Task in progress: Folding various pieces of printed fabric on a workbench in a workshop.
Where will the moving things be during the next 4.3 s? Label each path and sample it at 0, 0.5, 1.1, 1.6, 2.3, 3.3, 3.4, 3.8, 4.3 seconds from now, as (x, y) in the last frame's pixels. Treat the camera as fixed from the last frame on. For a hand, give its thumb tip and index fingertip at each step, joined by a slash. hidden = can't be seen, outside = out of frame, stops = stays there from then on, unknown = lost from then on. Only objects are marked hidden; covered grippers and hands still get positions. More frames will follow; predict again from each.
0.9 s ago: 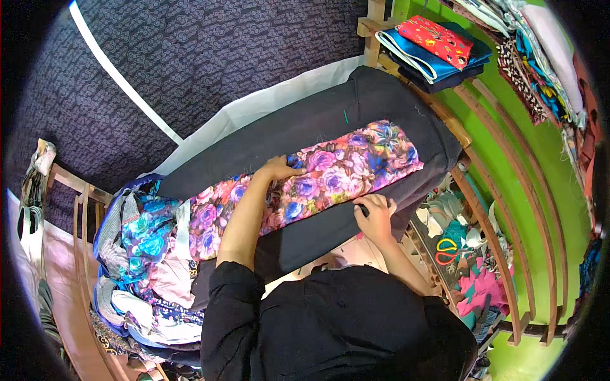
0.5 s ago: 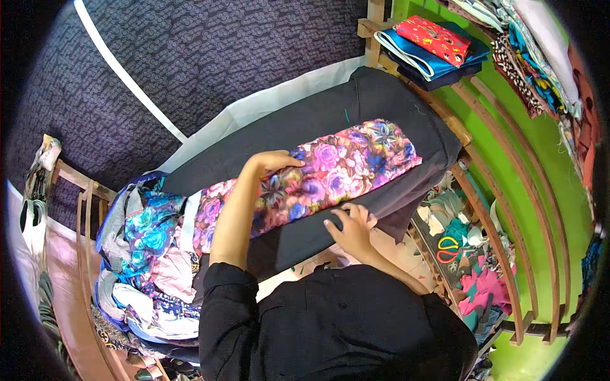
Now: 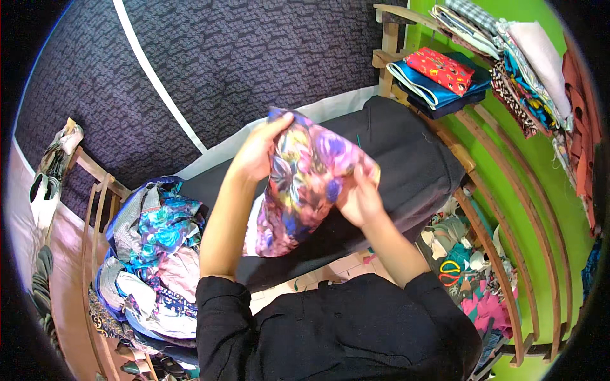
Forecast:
pink and purple floral fabric: (303, 181) (290, 132) (276, 80) (309, 217) (312, 241) (324, 229) (332, 215) (424, 81) (415, 68)
left hand: (288, 115)/(302, 123) (224, 62)/(229, 60) (233, 48)/(225, 47) (292, 270)/(268, 265) (272, 231)/(256, 218) (303, 232)/(298, 210) (314, 221)/(307, 196) (397, 61)/(391, 47) (399, 41)/(388, 34)
right hand: (350, 166)/(340, 151) (338, 43)/(334, 45) (317, 36)/(309, 35) (365, 237)/(364, 232) (352, 205)/(348, 200) (346, 232)/(348, 210) (360, 224)/(364, 198) (455, 93)/(457, 77) (442, 74)/(449, 78)

